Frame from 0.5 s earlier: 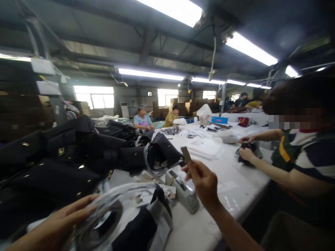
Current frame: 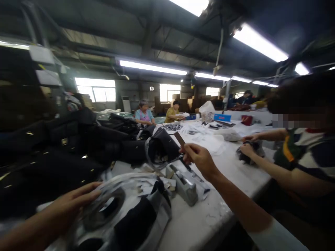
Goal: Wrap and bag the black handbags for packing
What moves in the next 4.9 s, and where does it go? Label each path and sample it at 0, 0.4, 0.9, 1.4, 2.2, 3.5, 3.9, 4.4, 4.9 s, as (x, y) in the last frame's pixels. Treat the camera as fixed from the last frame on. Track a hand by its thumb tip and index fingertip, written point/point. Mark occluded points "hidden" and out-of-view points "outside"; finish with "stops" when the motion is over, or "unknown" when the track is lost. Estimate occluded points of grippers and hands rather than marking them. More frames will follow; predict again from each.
small cardboard strip: (181, 141) (110, 218) (107, 219) (108, 208) hidden (103, 202) (102, 204) (106, 208) (110, 217)
black handbag with white-wrapped handles: (133, 218) (116, 248) outside (117, 248) (113, 228) (123, 232) (123, 235) (131, 229) (126, 235)
left hand: (103, 190)/(111, 187) (104, 193)/(113, 186) (100, 198)/(111, 187) (104, 197)/(112, 186) (98, 202)/(110, 179) (110, 208)/(111, 197) (108, 208)/(116, 198) (105, 212)/(111, 201) (94, 223)/(113, 207)
right hand: (183, 146)/(181, 152) (116, 222)/(114, 235) (109, 219)/(108, 237) (102, 210)/(98, 210) (103, 204)/(103, 210) (106, 210)/(106, 206) (104, 207)/(108, 208) (110, 205)/(110, 205) (110, 207)/(108, 203)

